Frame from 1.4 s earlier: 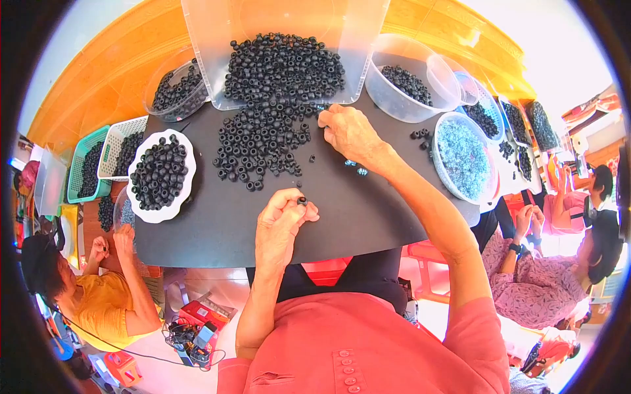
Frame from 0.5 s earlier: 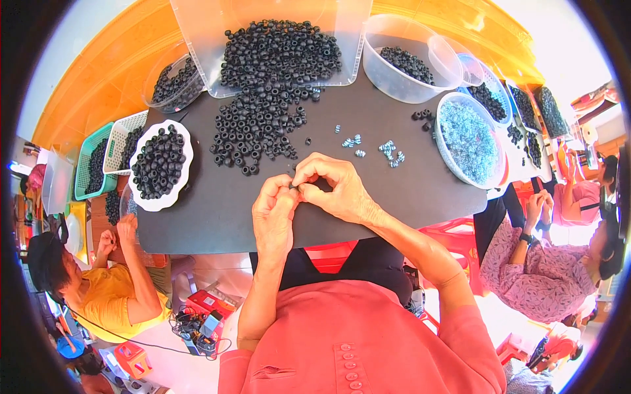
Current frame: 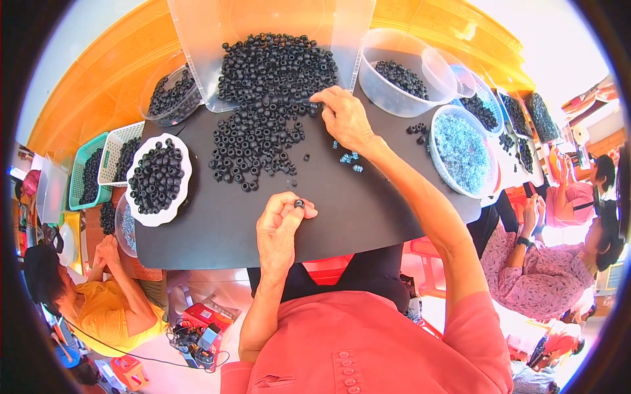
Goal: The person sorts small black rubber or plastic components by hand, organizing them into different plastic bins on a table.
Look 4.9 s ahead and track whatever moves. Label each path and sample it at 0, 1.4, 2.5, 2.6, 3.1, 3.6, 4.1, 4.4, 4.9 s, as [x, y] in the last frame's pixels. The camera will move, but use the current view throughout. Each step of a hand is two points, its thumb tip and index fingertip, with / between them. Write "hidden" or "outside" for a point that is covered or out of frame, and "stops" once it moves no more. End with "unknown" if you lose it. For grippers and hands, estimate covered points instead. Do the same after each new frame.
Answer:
black plastic cord-lock bead: [299, 204] [297, 203] [301, 202] [301, 202] [298, 204] [298, 202] [294, 204] [299, 203] [439, 68]
right hand: [327, 107]/[316, 101] [306, 151]/[297, 142] [313, 200]/[301, 196] [313, 199]/[301, 197] [311, 203]/[302, 198] [308, 207]/[295, 192] [300, 211]/[294, 197] [300, 210]/[297, 193] [428, 73]/[438, 58]

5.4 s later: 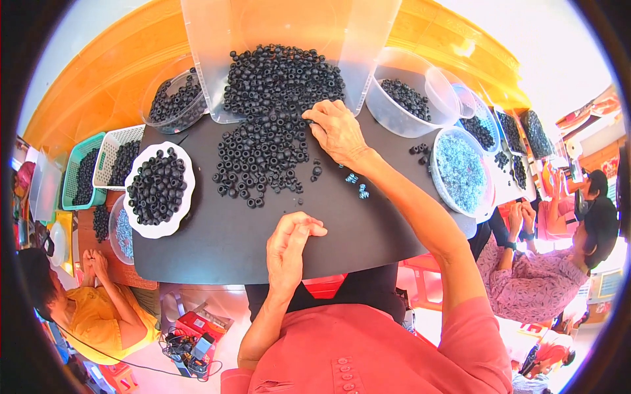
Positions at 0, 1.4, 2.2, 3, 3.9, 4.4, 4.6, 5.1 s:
black plastic cord-lock bead: hidden [303, 206] [302, 219] stops
small black plastic plunger: hidden hidden hidden hidden [313, 178] [312, 190] [312, 194] [311, 206]
left hand: [302, 225]/[310, 220] [293, 217]/[299, 210] [299, 225]/[298, 213] [303, 223]/[302, 210] [305, 223]/[305, 216] stops
right hand: [315, 126]/[307, 116] [308, 213]/[305, 202] [313, 222]/[314, 216] [322, 190]/[316, 187] [311, 219]/[310, 215] [316, 185]/[311, 182] [314, 185]/[312, 178] [314, 205]/[306, 202]

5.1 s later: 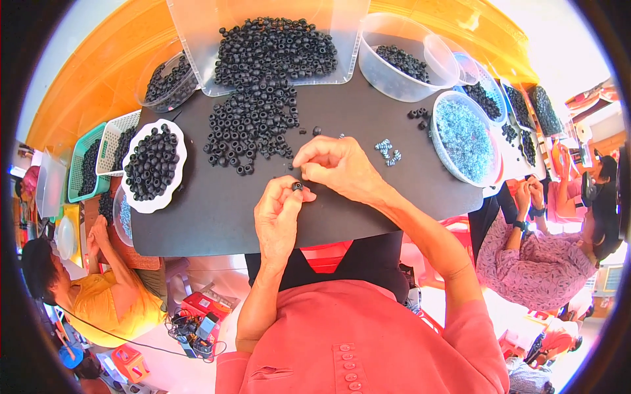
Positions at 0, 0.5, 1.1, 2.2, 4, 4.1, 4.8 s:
black plastic cord-lock bead: [297, 186] [298, 187] [298, 186] [304, 190] [328, 160] hidden hidden
left hand: [296, 191]/[300, 184] [294, 193]/[299, 185] [296, 191]/[301, 184] [303, 195]/[308, 187] [291, 188]/[302, 184] [280, 190]/[292, 187] [295, 191]/[301, 187]
right hand: [307, 172]/[298, 168] [310, 189]/[304, 182] [313, 181]/[301, 177] [315, 190]/[308, 186] [332, 165]/[329, 153] [353, 134]/[351, 123] [321, 146]/[318, 138]

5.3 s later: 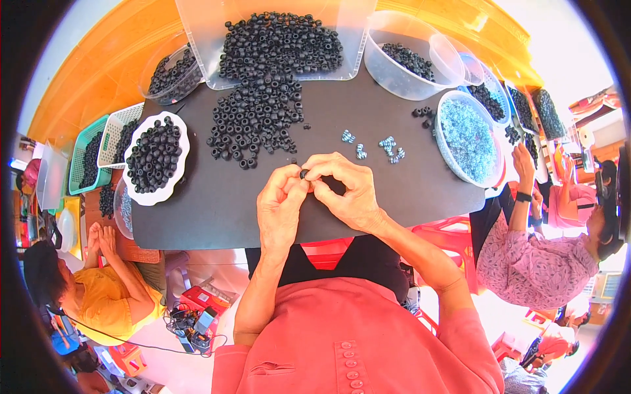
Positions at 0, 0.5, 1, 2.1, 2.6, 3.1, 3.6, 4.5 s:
small black plastic plunger: [307, 127] [307, 127] [307, 127] [307, 127] [307, 127] [307, 127] [305, 142] [303, 173]
right hand: [316, 182]/[311, 176] [312, 184]/[310, 176] [355, 140]/[346, 132] [314, 159]/[310, 156] [310, 181]/[307, 177] [310, 179]/[307, 176] [311, 137]/[306, 131] [312, 174]/[302, 169]

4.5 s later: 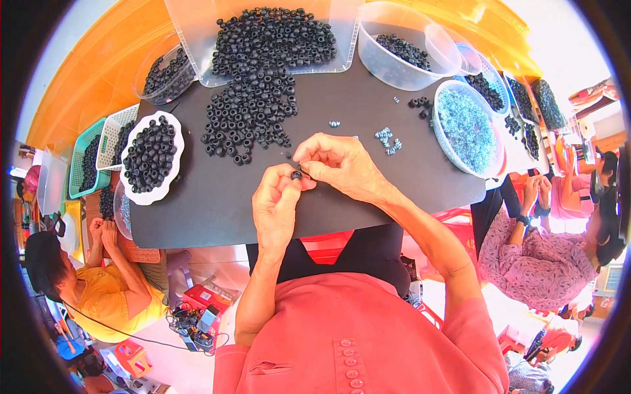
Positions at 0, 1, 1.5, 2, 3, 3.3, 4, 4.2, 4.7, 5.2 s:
black plastic cord-lock bead: [296, 175] [296, 174] [299, 177] [295, 178] [382, 59] hidden hidden hidden hidden hidden
black plastic cord-lock bead: hidden hidden hidden hidden hidden hidden [296, 126] [290, 144] [287, 171] [292, 175]
left hand: [294, 181]/[296, 171] [294, 181]/[296, 168] [300, 184]/[302, 171] [292, 183]/[297, 172] [288, 178]/[300, 178] [287, 177]/[300, 177] [292, 177]/[302, 175] [287, 176]/[296, 170] [282, 175]/[288, 163] [291, 178]/[299, 172]
right hand: [307, 167]/[297, 163] [311, 182]/[293, 167] [312, 173]/[296, 168] [300, 187]/[288, 167] [375, 75]/[377, 58] [332, 91]/[324, 74] [300, 133]/[296, 121] [300, 149]/[295, 137] [305, 173]/[297, 159] [317, 123]/[311, 114]

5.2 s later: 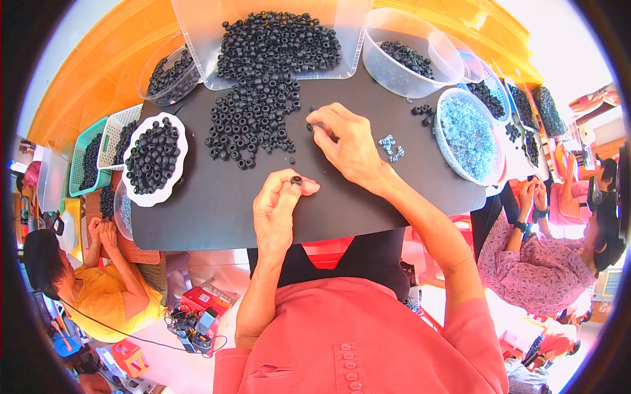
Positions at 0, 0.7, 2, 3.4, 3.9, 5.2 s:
right hand: [321, 130]/[315, 120] [363, 141]/[355, 135] [337, 129]/[332, 121] [356, 89]/[357, 83] [336, 86]/[337, 82] [312, 181]/[303, 177]

